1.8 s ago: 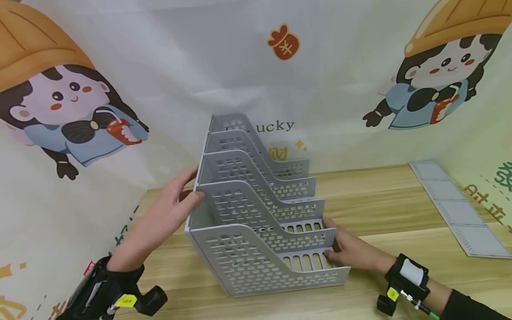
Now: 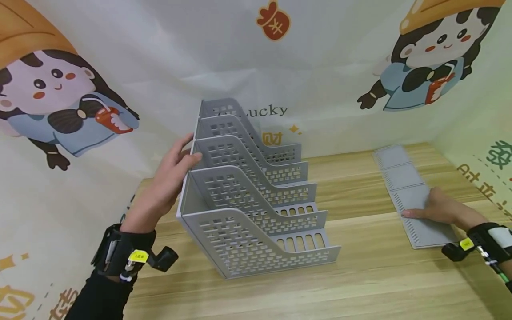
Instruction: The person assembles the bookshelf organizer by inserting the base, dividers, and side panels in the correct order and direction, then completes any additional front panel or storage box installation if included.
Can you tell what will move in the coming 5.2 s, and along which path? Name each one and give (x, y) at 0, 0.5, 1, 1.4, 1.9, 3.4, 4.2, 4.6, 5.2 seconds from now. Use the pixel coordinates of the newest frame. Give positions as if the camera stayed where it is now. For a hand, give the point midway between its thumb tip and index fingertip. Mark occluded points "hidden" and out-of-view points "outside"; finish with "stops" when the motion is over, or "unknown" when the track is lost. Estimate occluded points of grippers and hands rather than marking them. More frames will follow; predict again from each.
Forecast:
long gray front panel: (410, 194) (364, 192) (347, 186) (345, 186) (340, 186) (329, 183) (325, 183) stops
left hand: (196, 143) (199, 128) stops
right hand: (393, 207) (355, 190) (339, 184) (336, 183) (328, 179) (316, 175) (314, 177) stops

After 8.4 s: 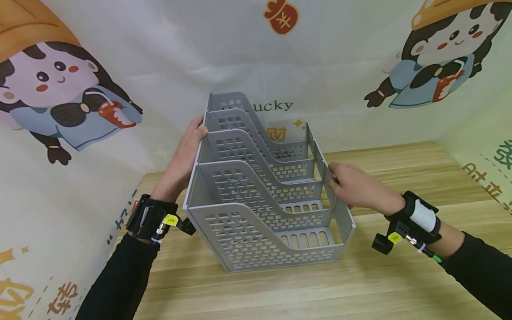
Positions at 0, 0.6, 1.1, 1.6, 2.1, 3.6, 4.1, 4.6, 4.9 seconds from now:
gray slotted file organizer: (253, 191) (253, 191) (254, 191) (254, 190) (254, 191) (251, 199) (254, 205) (271, 197) (274, 193)
long gray front panel: (326, 182) (327, 182) (326, 182) (327, 183) (325, 187) (329, 214) (326, 230) (299, 270) (300, 270)
right hand: (317, 180) (316, 180) (316, 180) (315, 178) (313, 182) (310, 194) (319, 162) (334, 205) (340, 206)

